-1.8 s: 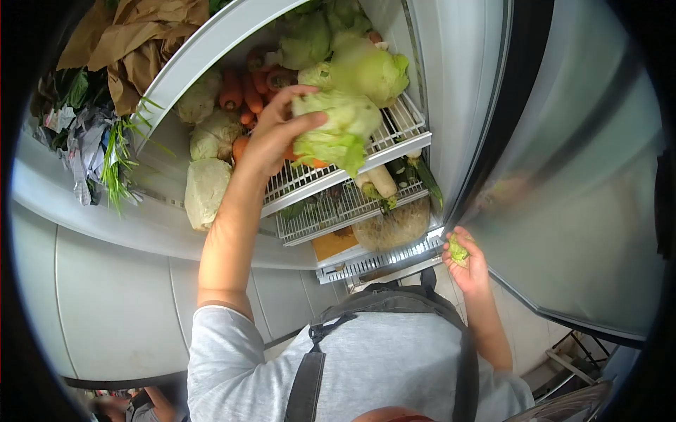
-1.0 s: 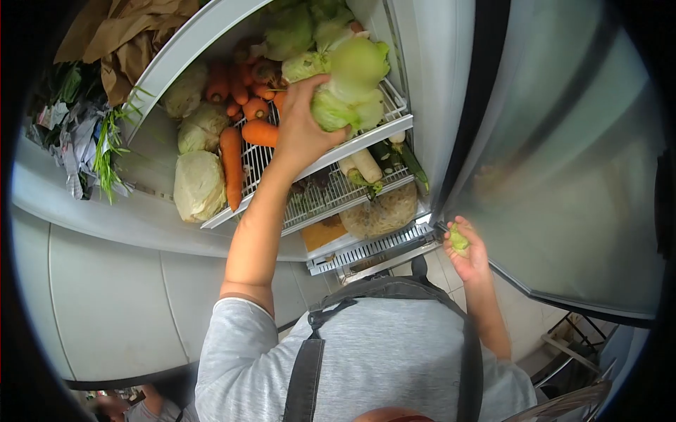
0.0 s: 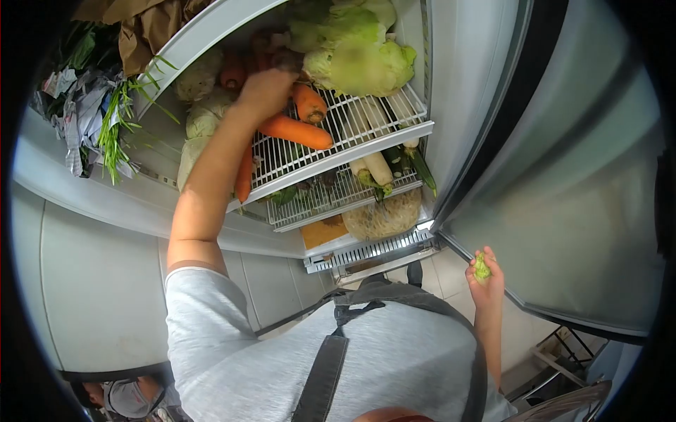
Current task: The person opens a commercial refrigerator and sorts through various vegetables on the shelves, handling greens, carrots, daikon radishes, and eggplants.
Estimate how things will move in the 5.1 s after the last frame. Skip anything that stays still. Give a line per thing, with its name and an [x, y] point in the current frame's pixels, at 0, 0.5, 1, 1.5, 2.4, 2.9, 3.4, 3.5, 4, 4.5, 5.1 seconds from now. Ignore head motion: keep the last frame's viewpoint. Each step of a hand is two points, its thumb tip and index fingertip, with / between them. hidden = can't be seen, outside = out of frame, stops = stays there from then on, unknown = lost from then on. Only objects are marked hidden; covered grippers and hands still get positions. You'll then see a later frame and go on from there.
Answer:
handful of lettuce scraps: [482, 267] [455, 261] [418, 263] [429, 234] [444, 229] [417, 228] [412, 241] [404, 249] [403, 271] [362, 339] [342, 341]
long tapered carrot: [244, 174] [244, 174] [244, 174] [231, 162] [261, 147] [263, 146] stops
left hand: [286, 84]/[292, 71] [304, 99]/[305, 94] [395, 257]/[404, 247] [249, 196]/[244, 179] [246, 169]/[246, 156] [248, 162]/[259, 156] [294, 185]/[299, 174] [361, 229]/[365, 220] [387, 275]/[391, 266] [340, 327]/[357, 320] [331, 334]/[334, 327]
right hand: [486, 254]/[486, 245] [460, 242]/[455, 239] [414, 240]/[406, 231] [423, 229]/[422, 216] [439, 217]/[438, 209] [412, 218]/[408, 210] [407, 226]/[402, 223] [402, 231]/[394, 233] [396, 260]/[391, 252] [342, 351]/[339, 344] [334, 351]/[319, 338]

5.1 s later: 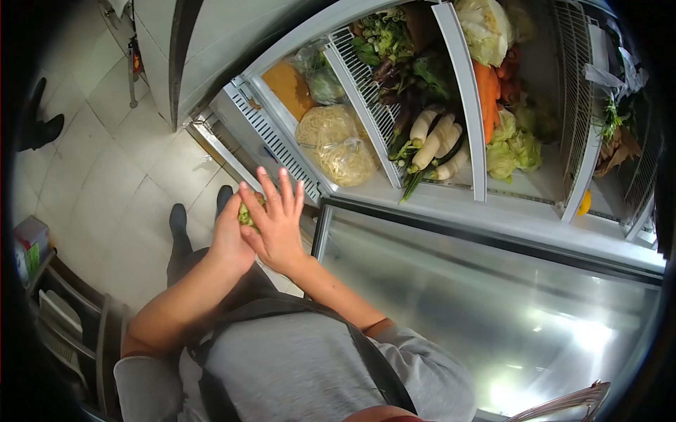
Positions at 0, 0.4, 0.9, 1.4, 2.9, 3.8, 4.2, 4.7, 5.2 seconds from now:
handful of lettuce scraps: [248, 214] [240, 190] [213, 197] [201, 226] hidden hidden hidden hidden hidden
left hand: [239, 189]/[259, 188] [236, 163]/[244, 176] [208, 175]/[215, 184] [190, 204]/[200, 211] unknown
right hand: [243, 221]/[245, 183] [259, 219]/[266, 169] [295, 207]/[291, 184] [294, 225]/[282, 208] [194, 284]/[174, 270] [317, 204]/[322, 175] [448, 92]/[436, 94] [455, 80]/[445, 81] [471, 102]/[465, 93]

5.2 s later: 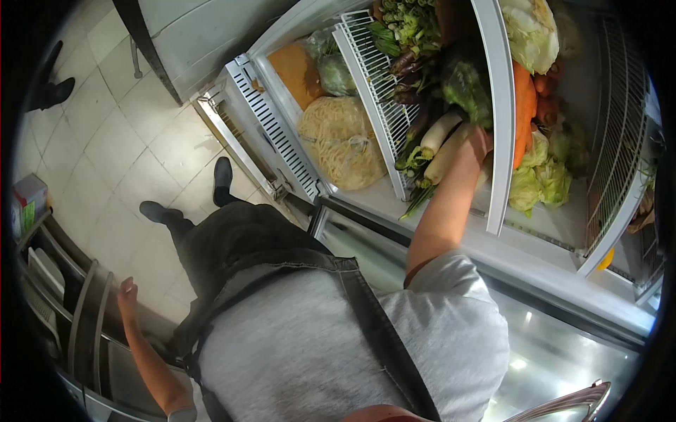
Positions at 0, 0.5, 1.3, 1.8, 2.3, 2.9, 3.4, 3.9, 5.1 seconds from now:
green plastic bag of eggplants: [466, 90] [405, 125] [270, 152] [212, 153] [138, 213] [163, 192] [160, 205] [170, 200] [172, 205]
long cream daikon: [446, 156] [446, 156] [446, 156] [446, 156] [446, 156] [446, 156] [446, 156] [446, 156] [471, 168]
short cream daikon: [468, 151] [468, 151] [468, 151] [468, 151] [468, 151] [468, 151] [471, 143] [473, 134] [469, 143]
left hand: [132, 283]/[129, 275] [250, 192]/[243, 137] [233, 152]/[243, 122] [173, 148]/[185, 136] [109, 219]/[116, 207] [134, 194]/[140, 183] [135, 204]/[141, 195] [144, 198]/[150, 190] [148, 200]/[155, 192]
right hand: [501, 115]/[495, 104] [440, 188]/[437, 149] [332, 190]/[325, 150] [355, 150]/[363, 130] [456, 102]/[465, 94] [439, 110]/[452, 94] [476, 96]/[488, 94] [456, 128]/[471, 127] [465, 174]/[477, 167]

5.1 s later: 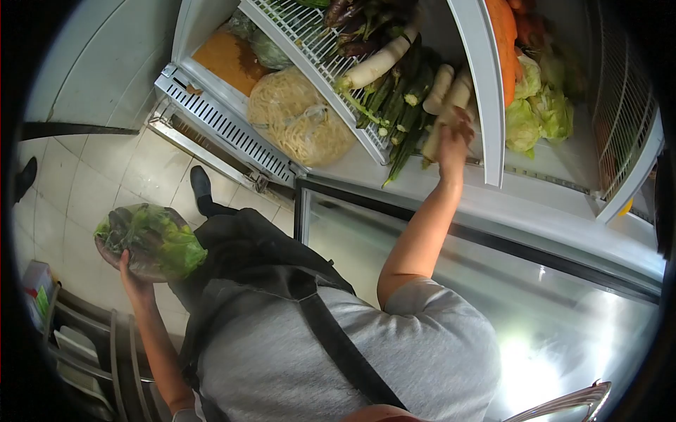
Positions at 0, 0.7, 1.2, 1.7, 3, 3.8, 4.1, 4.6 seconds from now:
green plastic bag of eggplants: [149, 243] [147, 255] [151, 260] [151, 252] [139, 248] [147, 252] [147, 243] [146, 220]
white daikon with green stalks: [377, 64] [377, 64] [394, 65] [442, 126] [453, 133] stops
long cream daikon: [449, 116] [450, 100] stops
slender purple-green eggplant: [378, 74] [378, 74] [378, 74] [378, 74] [378, 74] [360, 69] [361, 64] [363, 55]
left hand: [123, 250]/[129, 238] [124, 264]/[129, 250] [128, 269]/[133, 257] [126, 258]/[133, 246] [115, 251]/[117, 240] [126, 259]/[122, 244] [123, 248]/[124, 235] [120, 225]/[119, 212]
right hand: [446, 121]/[459, 109] [413, 85]/[435, 73] [400, 54]/[396, 55] [456, 107]/[471, 103] [400, 66]/[414, 54] [376, 50]/[396, 46] [401, 48]/[405, 37] [394, 35]/[388, 37]

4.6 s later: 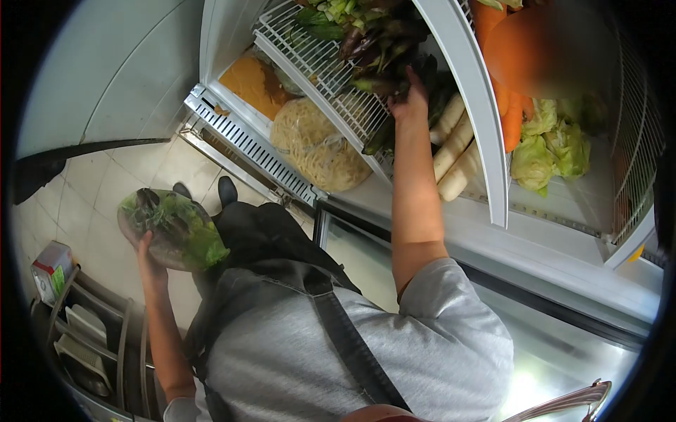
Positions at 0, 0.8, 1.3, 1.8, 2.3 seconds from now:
green plastic bag of eggplants: [171, 229] [240, 112] [248, 97] [255, 72] [255, 72]
slender purple-green eggplant: [380, 85] [374, 97] [373, 98] [371, 96] [376, 100]
left hand: [147, 231]/[146, 218] [218, 101]/[215, 85] [224, 103]/[211, 86] [336, 87]/[358, 65] [427, 42]/[424, 20]
right hand: [410, 65]/[405, 67] [408, 67]/[408, 67] [397, 66]/[409, 68] [393, 55]/[414, 59] [387, 64]/[407, 59]

